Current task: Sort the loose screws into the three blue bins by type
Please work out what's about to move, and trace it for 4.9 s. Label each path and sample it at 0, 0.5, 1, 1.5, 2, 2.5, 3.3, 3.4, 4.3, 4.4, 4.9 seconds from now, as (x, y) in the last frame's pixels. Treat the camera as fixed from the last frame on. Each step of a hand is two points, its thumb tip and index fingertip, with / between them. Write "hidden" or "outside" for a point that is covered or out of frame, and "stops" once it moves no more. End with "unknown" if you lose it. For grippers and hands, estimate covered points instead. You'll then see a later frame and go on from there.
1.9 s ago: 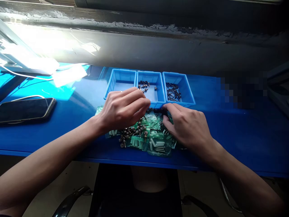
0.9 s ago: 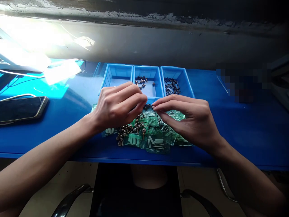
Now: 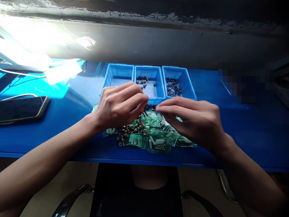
right hand: (163, 111)/(155, 113) (162, 111)/(156, 109) (162, 112)/(159, 111) (168, 109)/(163, 110) (165, 113)/(159, 108) (167, 109)/(162, 108) stops

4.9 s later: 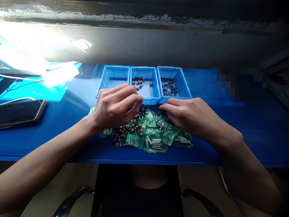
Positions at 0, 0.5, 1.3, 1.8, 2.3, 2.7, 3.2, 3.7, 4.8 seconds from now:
black screw: hidden hidden hidden hidden hidden (151, 108) (150, 107) (146, 98) hidden
left hand: (140, 102)/(140, 103) (140, 102)/(140, 103) (140, 102)/(140, 102) (138, 98)/(138, 99) (137, 99)/(139, 99) (149, 113)/(154, 104) (147, 109)/(150, 106) (145, 106)/(145, 98) (134, 93)/(132, 94)
right hand: (170, 110)/(164, 111) (172, 109)/(169, 114) (171, 105)/(170, 113) (160, 111)/(155, 112) unknown

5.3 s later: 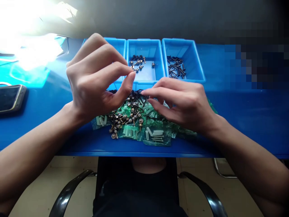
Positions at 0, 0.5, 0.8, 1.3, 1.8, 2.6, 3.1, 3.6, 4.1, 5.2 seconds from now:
left hand: (134, 79)/(129, 80) (147, 98)/(149, 85) (143, 97)/(147, 88) (144, 95)/(145, 89) (143, 91)/(145, 87) (135, 81)/(139, 82) (136, 80)/(137, 83) (137, 80)/(138, 85) (138, 82)/(137, 84) (138, 83)/(137, 86)
right hand: (151, 98)/(143, 98) (155, 95)/(152, 95) (153, 95)/(150, 94) (156, 94)/(157, 93) (160, 92)/(162, 91) (143, 109)/(134, 102) (147, 105)/(133, 104) (148, 105)/(140, 102) (152, 99)/(143, 98) (148, 103)/(145, 99)

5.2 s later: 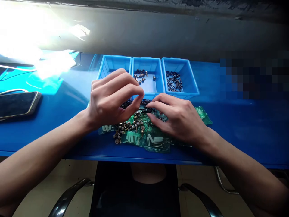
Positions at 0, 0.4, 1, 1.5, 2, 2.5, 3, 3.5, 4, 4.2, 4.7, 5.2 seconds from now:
small bunch of black screws: hidden hidden (152, 102) (151, 101) (152, 100) (154, 99) (151, 97) (150, 97) (165, 82) (156, 92) (152, 97) (153, 96)
left hand: (142, 94)/(142, 97) (142, 96)/(143, 98) (150, 106)/(154, 103) (147, 102)/(152, 101) (146, 100)/(153, 101) (150, 102)/(157, 103) (149, 97)/(154, 97) (146, 99)/(154, 97) (143, 98)/(150, 97) (149, 103)/(159, 87) (156, 103)/(153, 96) (156, 99)/(150, 92)
right hand: (150, 111)/(147, 107) (151, 109)/(149, 110) (157, 103)/(150, 105) (155, 102)/(150, 103) (163, 92)/(152, 95) (156, 97)/(156, 97) (150, 103)/(150, 92) (151, 105)/(150, 93) (165, 87)/(166, 80) (159, 94)/(158, 88) (153, 100)/(153, 96) (152, 100)/(155, 98)

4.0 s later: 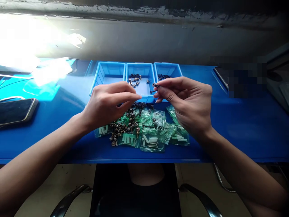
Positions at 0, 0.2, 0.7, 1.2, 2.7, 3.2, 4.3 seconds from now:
small bunch of black screws: (155, 86) (147, 95) (144, 99) (144, 99) (140, 95) (144, 99) (144, 97)
left hand: (137, 101)/(142, 100) (142, 105)/(150, 91) (148, 105)/(145, 99) (147, 102)/(142, 95) (148, 100)/(147, 94) (152, 108)/(150, 103) (148, 104)/(148, 104)
right hand: (155, 90)/(155, 84) (151, 97)/(148, 92) (145, 102)/(145, 99) (144, 103)/(146, 101) (146, 103)/(137, 106) (147, 100)/(145, 99) (148, 105)/(149, 101)

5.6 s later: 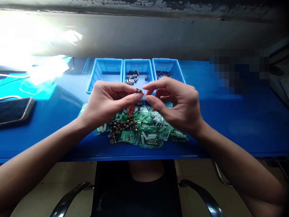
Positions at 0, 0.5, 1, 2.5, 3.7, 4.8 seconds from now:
small bunch of black screws: (139, 92) (141, 97) (141, 94) (144, 98) (147, 95) hidden
left hand: (149, 100)/(142, 98) (155, 108)/(146, 105) (143, 100)/(141, 98) (145, 102)/(148, 102) (155, 105)/(140, 97) unknown
right hand: (145, 98)/(144, 91) (142, 100)/(145, 100) (146, 97)/(146, 98) (145, 103)/(144, 100) (153, 95)/(160, 94) (154, 95)/(153, 93)

